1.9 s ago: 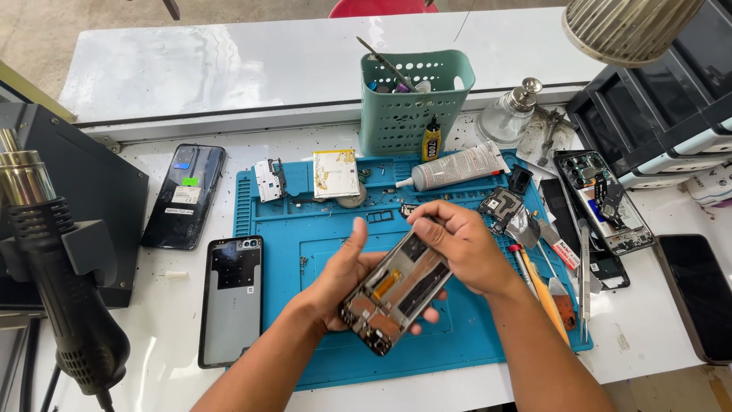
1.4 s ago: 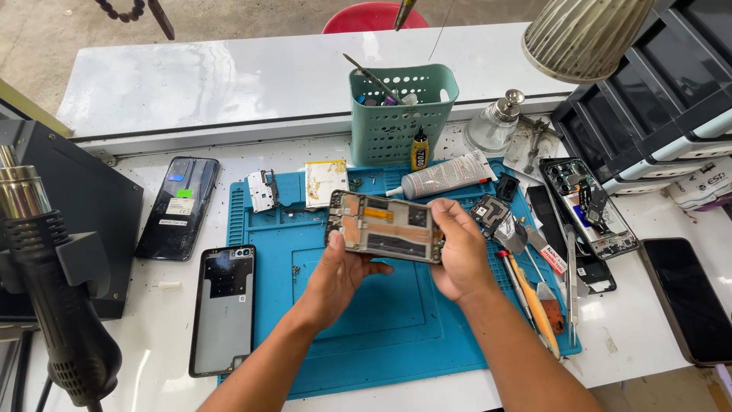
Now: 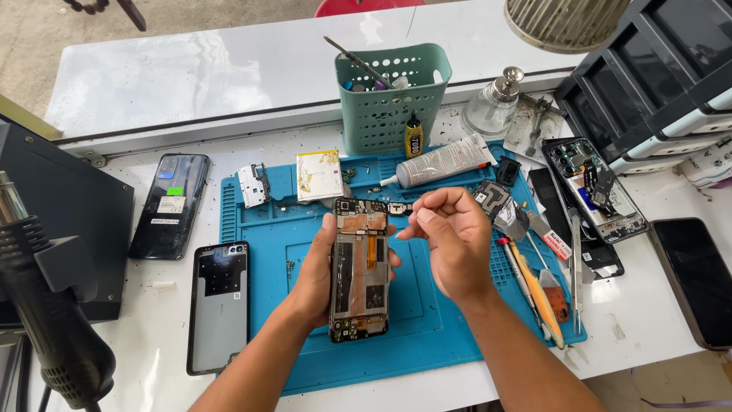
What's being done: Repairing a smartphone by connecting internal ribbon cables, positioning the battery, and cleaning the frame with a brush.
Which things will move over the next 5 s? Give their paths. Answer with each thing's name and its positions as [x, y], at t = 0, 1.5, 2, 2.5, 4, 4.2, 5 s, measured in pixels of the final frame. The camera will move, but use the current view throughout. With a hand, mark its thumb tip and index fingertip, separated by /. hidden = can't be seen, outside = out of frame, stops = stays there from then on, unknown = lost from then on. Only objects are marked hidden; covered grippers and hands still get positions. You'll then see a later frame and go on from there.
smartphone midframe chassis: [359, 270] [379, 268] [386, 269] [363, 267] [344, 249] [346, 250] [356, 240]
left hand: [326, 216]/[393, 225] [356, 225]/[396, 237] [363, 231]/[402, 243] [345, 224]/[393, 237] [309, 210]/[375, 212] [311, 212]/[374, 213] [325, 216]/[361, 208]
right hand: [422, 211]/[426, 206] [412, 220]/[413, 213] [408, 223]/[409, 214] [383, 245]/[385, 239] [348, 307]/[361, 251] [349, 307]/[362, 249] [366, 306]/[366, 220]

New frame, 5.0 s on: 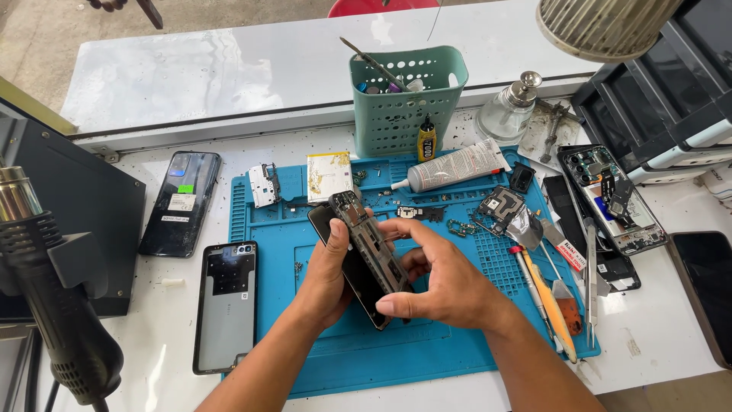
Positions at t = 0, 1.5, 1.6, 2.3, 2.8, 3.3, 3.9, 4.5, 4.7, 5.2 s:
smartphone midframe chassis: [373, 252] [474, 211] [535, 232] [545, 349] [438, 331] [404, 346] stops
display panel with orange ribbon cable: [347, 269] [347, 251] [347, 250] [335, 245] [333, 246] [375, 272] [371, 234] [353, 190] [349, 187] [275, 229]
dark gray adhesive film sheet: hidden [469, 180] [536, 188] hidden hidden hidden hidden hidden hidden hidden
left hand: [336, 220]/[372, 212] [317, 215]/[354, 199] [316, 213]/[351, 201] [308, 213]/[342, 198] [301, 214]/[335, 198] [341, 224]/[391, 219] [319, 224]/[359, 201] [372, 232]/[385, 229] [389, 277]/[408, 266] [390, 378]/[404, 394]
right hand: [376, 314]/[377, 225] [463, 297]/[479, 189] [509, 303]/[535, 180] [549, 411]/[560, 323] [442, 366]/[459, 294] [428, 338]/[436, 281] [427, 258]/[428, 232] [397, 207]/[401, 193] [393, 205]/[397, 190] [315, 244]/[318, 231]

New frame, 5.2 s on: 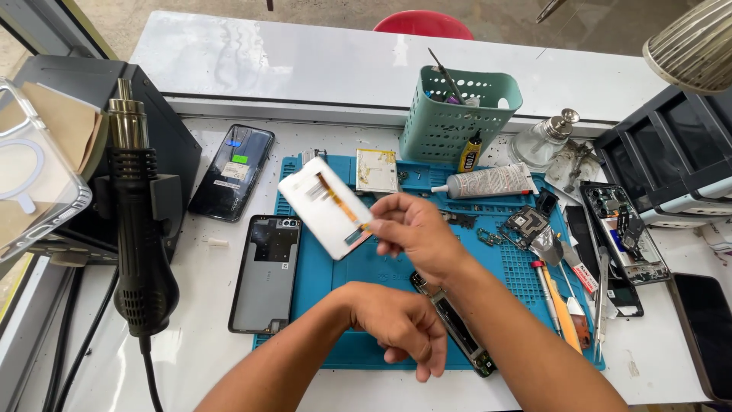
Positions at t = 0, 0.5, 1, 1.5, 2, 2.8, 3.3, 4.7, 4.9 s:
smartphone midframe chassis: [455, 324] [455, 324] [455, 324] [455, 324] [464, 304] [464, 254] [477, 282] [437, 307] [440, 311]
display panel with orange ribbon cable: [327, 208] [286, 234] stops
dark gray adhesive film sheet: hidden hidden hidden hidden hidden [423, 271] [441, 232] [442, 244] [443, 244]
left hand: [427, 355]/[437, 372] [414, 393]/[430, 402] [413, 390]/[428, 400] [420, 317]/[438, 328] [420, 246]/[433, 237] [435, 241]/[480, 237] [437, 238]/[448, 249] [451, 253]/[456, 251] [458, 275]/[452, 264]
right hand: [368, 225]/[372, 215] [319, 266]/[316, 248] [327, 273]/[319, 257] [460, 323]/[475, 270] [454, 344]/[483, 284] [437, 295]/[478, 249] [491, 302]/[467, 265] [457, 262]/[462, 259] [472, 255]/[478, 257]

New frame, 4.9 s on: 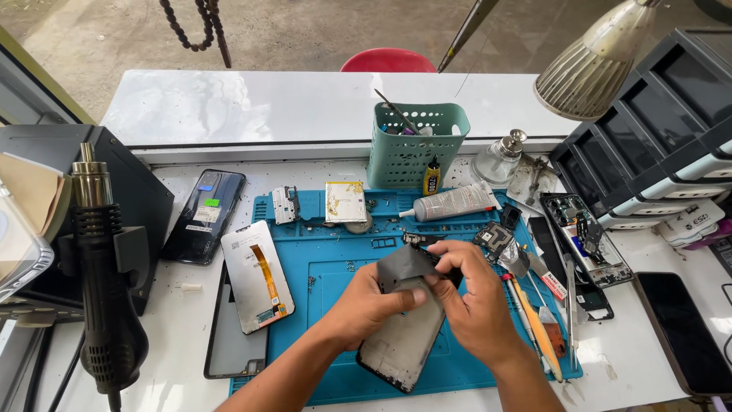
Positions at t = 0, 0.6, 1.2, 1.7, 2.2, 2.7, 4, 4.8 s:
smartphone midframe chassis: [404, 332] [412, 331] [414, 327] [410, 320] [420, 327] [427, 330] [421, 336] [413, 338]
dark gray adhesive film sheet: [406, 267] [425, 264] [424, 254] [411, 246] [507, 213] outside hidden hidden
left hand: [422, 295]/[417, 285] [432, 302]/[435, 278] [432, 304]/[434, 280] [430, 290]/[425, 279] [436, 312]/[433, 295] [437, 313]/[438, 296] [433, 320]/[431, 301] [431, 324]/[431, 300]
right hand: [432, 274]/[439, 276] [451, 264]/[457, 265] [448, 246]/[454, 257] [434, 234]/[438, 241] [536, 220]/[543, 230] outside outside outside

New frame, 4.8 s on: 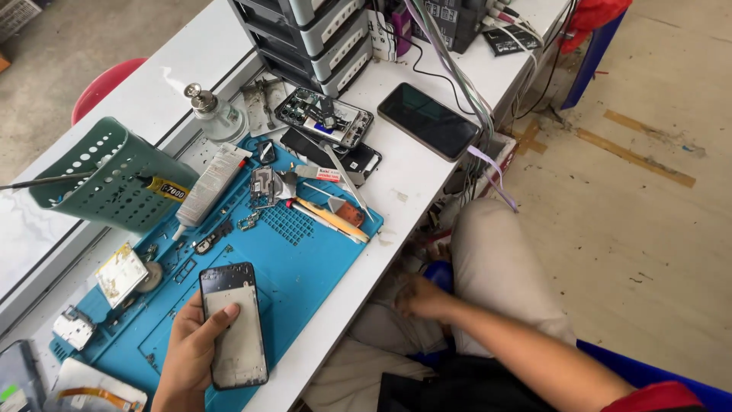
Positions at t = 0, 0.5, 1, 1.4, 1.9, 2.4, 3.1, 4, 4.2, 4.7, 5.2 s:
smartphone midframe chassis: [233, 326] [224, 323] [223, 335] [188, 354] [209, 331] [216, 308] [201, 311] [208, 328] [210, 328] [207, 332] [213, 332]
yellow-orange cleaning brush: [333, 220] [333, 220] [333, 220] [333, 220] [333, 220] [333, 220] [333, 220] [333, 220] [325, 216] [341, 201] [329, 246]
left hand: [236, 304]/[236, 282] [224, 303]/[221, 278] [208, 308]/[216, 293] [152, 320]/[184, 307] [170, 304]/[192, 301] [178, 296]/[197, 281] [174, 296]/[196, 281] [182, 297]/[202, 285] [184, 297]/[205, 282] [182, 300]/[200, 299] [191, 300]/[208, 300]
right hand: [400, 305]/[394, 283] [405, 313]/[400, 303] [419, 310]/[414, 304] [371, 362]/[372, 355] [279, 319]/[275, 317] [159, 255]/[156, 238] [170, 260]/[171, 259] [282, 217]/[283, 208] [311, 231]/[320, 219] [342, 218]/[351, 222] [308, 277]/[317, 261]

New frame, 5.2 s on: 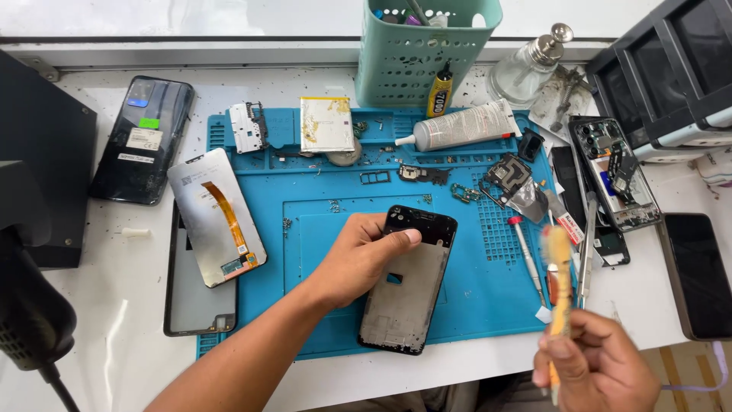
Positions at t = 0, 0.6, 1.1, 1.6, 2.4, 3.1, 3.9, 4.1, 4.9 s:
yellow-orange cleaning brush: [559, 309] [475, 269] [459, 268] [478, 272] [468, 268] [464, 266] [453, 260] [453, 261] [448, 265]
left hand: [416, 233]/[426, 246] [419, 235]/[409, 252] [423, 241]/[422, 257] [422, 243]/[413, 261] [422, 243]/[419, 261] [422, 240]/[418, 256] [422, 239]/[437, 242] [422, 239]/[435, 245] [422, 241]/[432, 246]
right hand: [552, 336]/[554, 320] [488, 316]/[496, 269] [469, 314]/[471, 272] [482, 316]/[491, 276] [474, 308]/[477, 265] [472, 306]/[475, 265] [462, 294]/[463, 260] [461, 297]/[463, 261] [457, 302]/[459, 266]

